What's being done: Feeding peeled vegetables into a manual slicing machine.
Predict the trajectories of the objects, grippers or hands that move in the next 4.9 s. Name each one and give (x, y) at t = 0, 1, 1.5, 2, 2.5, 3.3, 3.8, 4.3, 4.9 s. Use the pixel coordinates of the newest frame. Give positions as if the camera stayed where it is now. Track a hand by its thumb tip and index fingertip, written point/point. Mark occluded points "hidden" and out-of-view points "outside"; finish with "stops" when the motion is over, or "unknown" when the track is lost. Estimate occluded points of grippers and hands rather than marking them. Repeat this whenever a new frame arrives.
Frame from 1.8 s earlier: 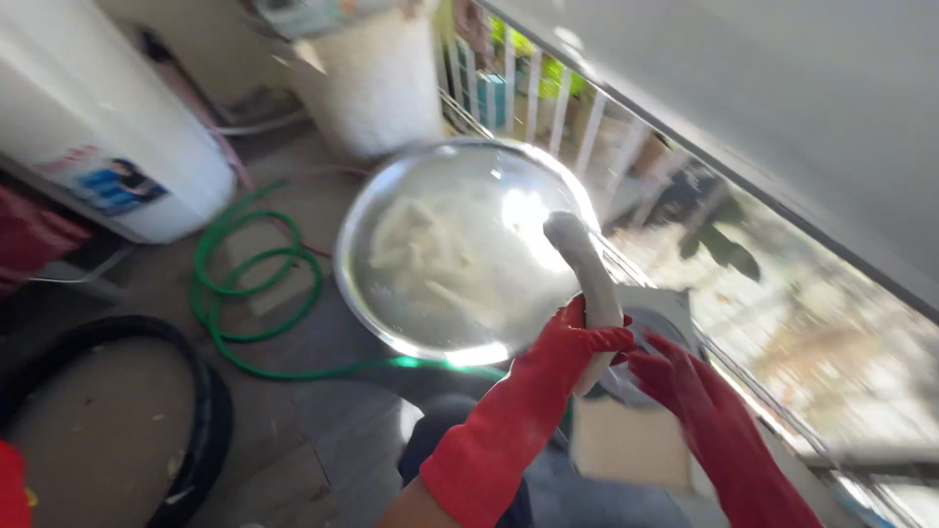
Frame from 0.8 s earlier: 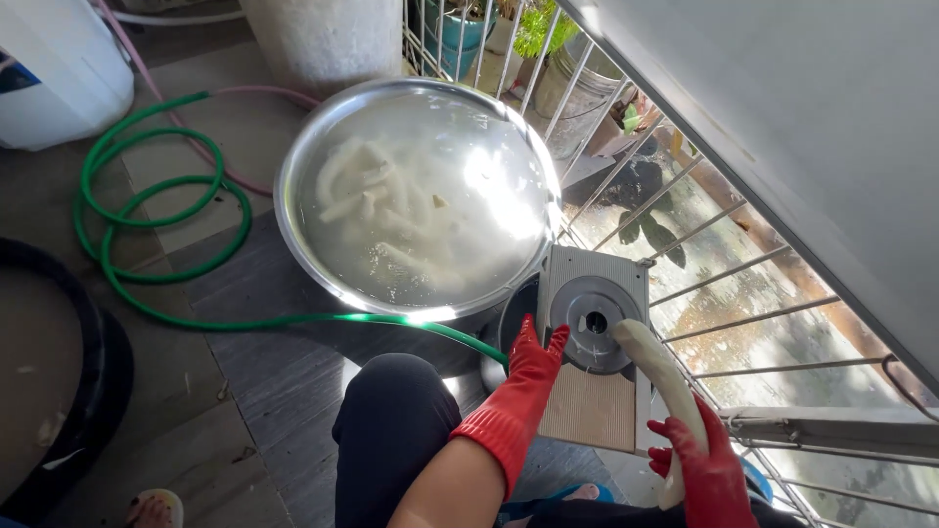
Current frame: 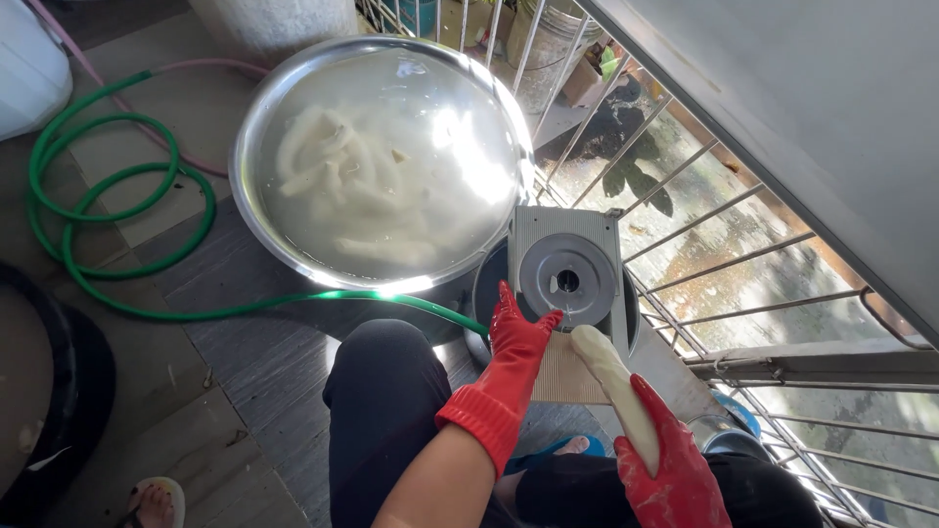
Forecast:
long peeled white vegetable: (625, 396) (617, 385) (611, 376) (607, 343) (611, 344) (613, 355) (634, 376) (647, 380) (640, 400)
left hand: (557, 311)/(499, 283) (557, 322)/(507, 289) (555, 322)/(505, 289) (561, 322)/(506, 288) (563, 325)/(509, 291) (559, 324)/(507, 290) (551, 322)/(504, 291) (538, 316)/(495, 293) (564, 324)/(503, 295)
right hand: (621, 444)/(644, 386) (613, 430)/(643, 374) (604, 422)/(633, 365) (603, 388)/(628, 335) (605, 391)/(632, 339) (606, 398)/(632, 346) (627, 418)/(653, 366) (639, 421)/(665, 371) (630, 441)/(654, 392)

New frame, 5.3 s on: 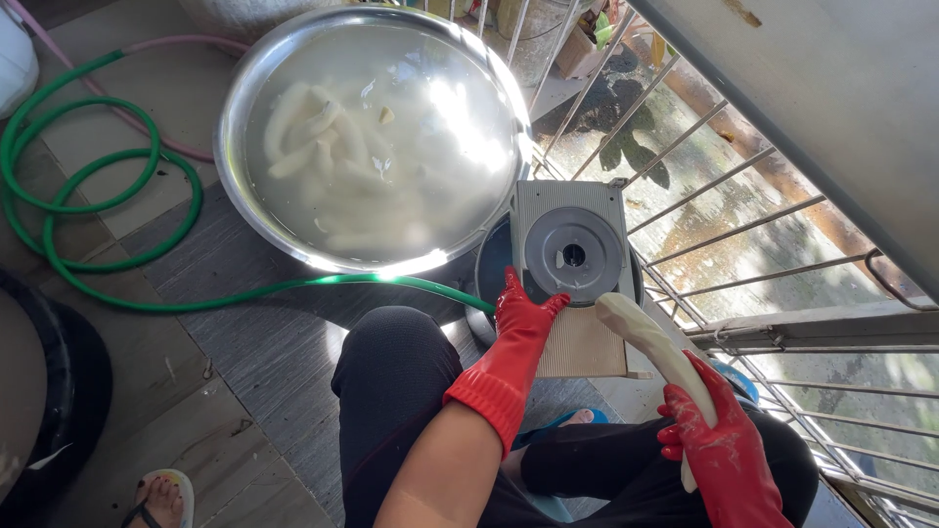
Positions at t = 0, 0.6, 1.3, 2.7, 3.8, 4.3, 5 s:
long peeled white vegetable: (672, 365) (652, 350) (614, 356) (670, 347) (634, 365) (636, 380) (621, 326)
left hand: (566, 294)/(505, 267) (554, 287)/(506, 268) (549, 284)/(508, 269) (535, 284)/(502, 275) (558, 291)/(496, 260) stops
right hand: (668, 400)/(687, 355) (647, 388)/(667, 342) (615, 402)/(640, 350) (665, 386)/(689, 343) (630, 416)/(658, 357) (631, 431)/(660, 372) (614, 376)/(644, 325)

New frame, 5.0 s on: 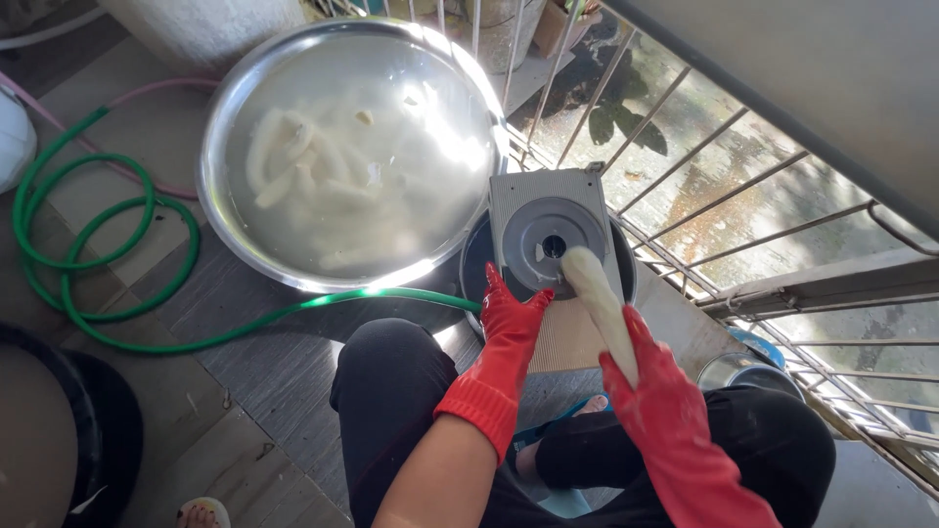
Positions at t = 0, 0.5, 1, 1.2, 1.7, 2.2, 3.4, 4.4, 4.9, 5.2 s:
long peeled white vegetable: (606, 314) (604, 320) (603, 308) (614, 358) (615, 353) (615, 361) (607, 349) (615, 364) (617, 372) (610, 316)
right hand: (604, 366)/(630, 310) (602, 374)/(628, 317) (603, 364)/(627, 310) (612, 405)/(639, 344) (617, 404)/(640, 341) (616, 407)/(638, 346) (607, 401)/(628, 338) (613, 409)/(633, 345) (617, 418)/(636, 352) (607, 367)/(631, 309)

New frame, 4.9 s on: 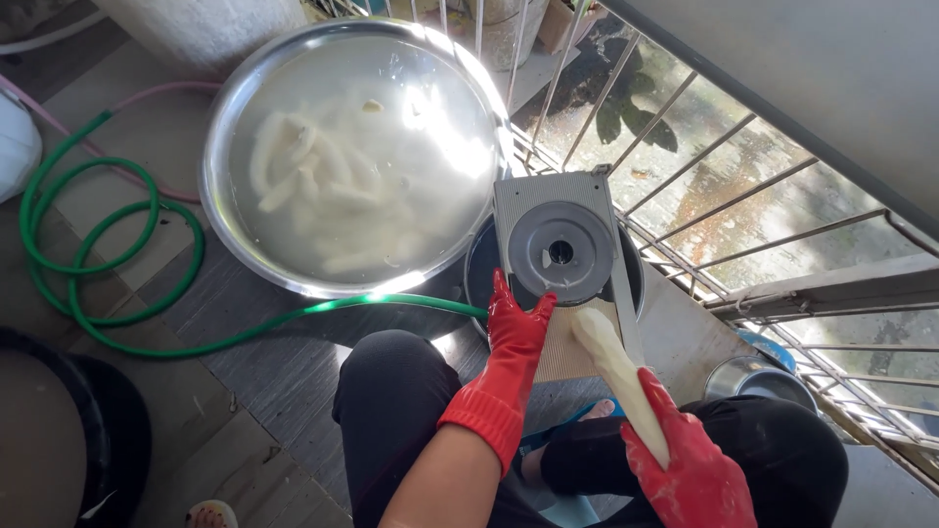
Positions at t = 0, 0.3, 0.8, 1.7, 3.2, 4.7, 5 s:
long peeled white vegetable: (625, 383) (618, 325) (609, 322) (605, 313) (597, 301) (611, 374) (599, 315)
right hand: (625, 430)/(645, 362) (615, 378)/(639, 318) (611, 375)/(630, 315) (608, 371)/(627, 312) (602, 353)/(619, 299) (609, 415)/(630, 353) (597, 364)/(619, 308)

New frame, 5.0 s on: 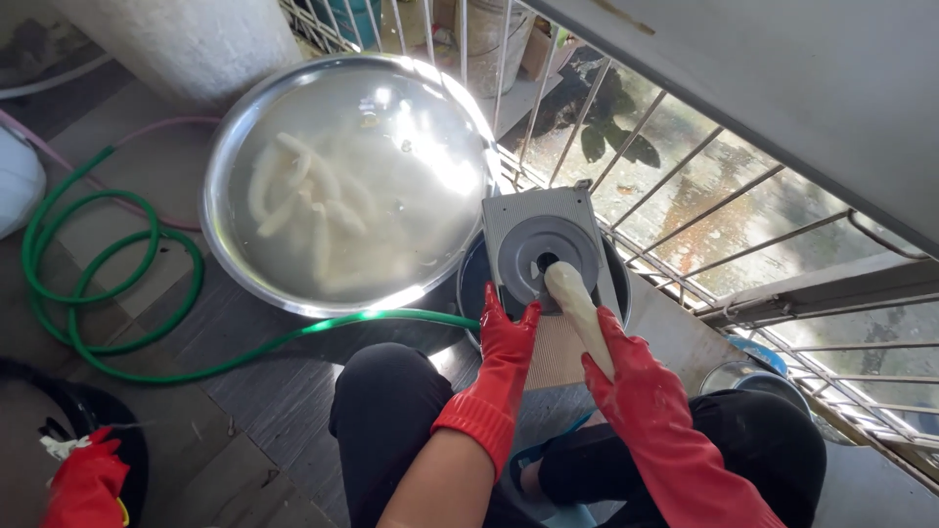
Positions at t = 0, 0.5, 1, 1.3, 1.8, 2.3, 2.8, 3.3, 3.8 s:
long peeled white vegetable: (585, 320) (585, 324) (586, 313) (597, 379) (604, 389) (595, 368) (587, 342) (589, 320) (586, 310)
right hand: (586, 368)/(604, 312) (591, 371)/(607, 315) (587, 363)/(605, 307) (600, 422)/(613, 362) (610, 429)/(622, 373) (601, 411)/(613, 355) (593, 394)/(608, 334) (595, 372)/(609, 320) (595, 359)/(608, 301)

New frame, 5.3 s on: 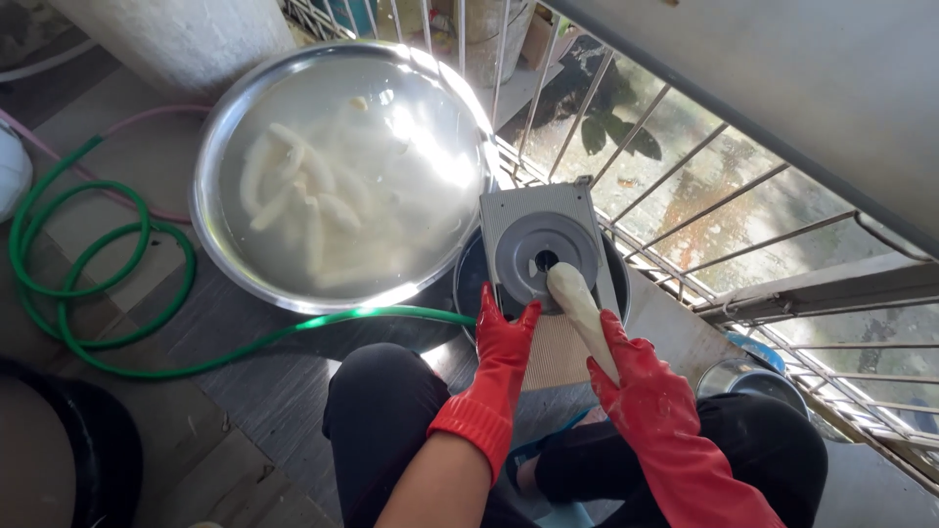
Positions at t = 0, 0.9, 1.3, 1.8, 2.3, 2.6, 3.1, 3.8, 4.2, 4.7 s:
long peeled white vegetable: (588, 321) (575, 311) (583, 343) (582, 349) (577, 294) (580, 305) (589, 365) (587, 308) (598, 362) (595, 360)
right hand: (594, 371)/(609, 314) (589, 374)/(601, 319) (583, 391)/(603, 335) (582, 400)/(602, 341) (569, 337)/(591, 289) (577, 352)/(603, 296) (591, 421)/(616, 363) (583, 363)/(609, 319) (600, 411)/(621, 356) (597, 410)/(620, 355)

